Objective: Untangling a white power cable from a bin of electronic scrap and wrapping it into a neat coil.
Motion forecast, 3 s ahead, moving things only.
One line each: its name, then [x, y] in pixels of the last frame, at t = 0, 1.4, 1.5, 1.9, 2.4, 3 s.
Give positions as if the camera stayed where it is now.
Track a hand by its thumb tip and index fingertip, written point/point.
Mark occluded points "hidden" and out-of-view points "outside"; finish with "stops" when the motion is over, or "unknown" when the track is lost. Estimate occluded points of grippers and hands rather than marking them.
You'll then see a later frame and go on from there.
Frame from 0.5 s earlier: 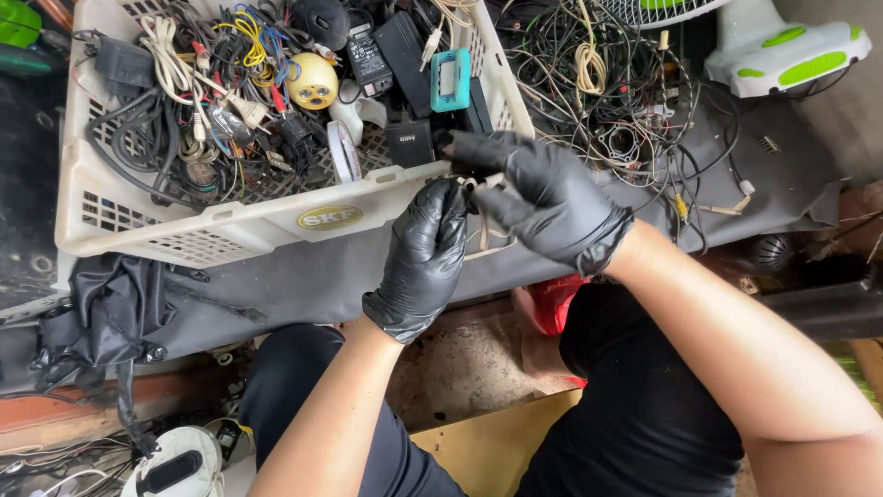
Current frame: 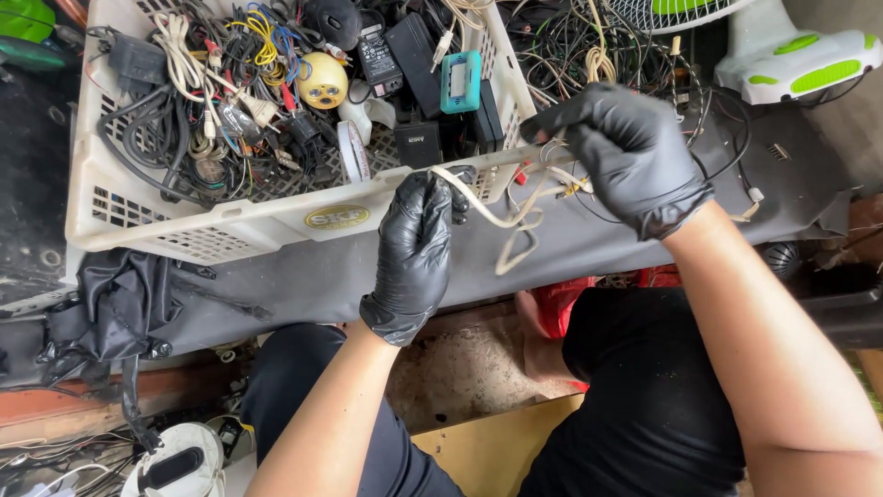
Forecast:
white cable: [510, 221] [528, 240] [528, 235] [540, 231] [543, 231] [456, 198]
left hand: [444, 195]/[458, 202] [485, 206]/[485, 201] [494, 210]/[492, 209] [490, 202]/[498, 213] [502, 222]/[502, 212] [427, 189]/[411, 172]
right hand: [576, 129]/[543, 139] [485, 197]/[484, 180] [515, 182]/[510, 170] [514, 189]/[518, 192] [532, 148]/[539, 160] [467, 231]/[454, 190]

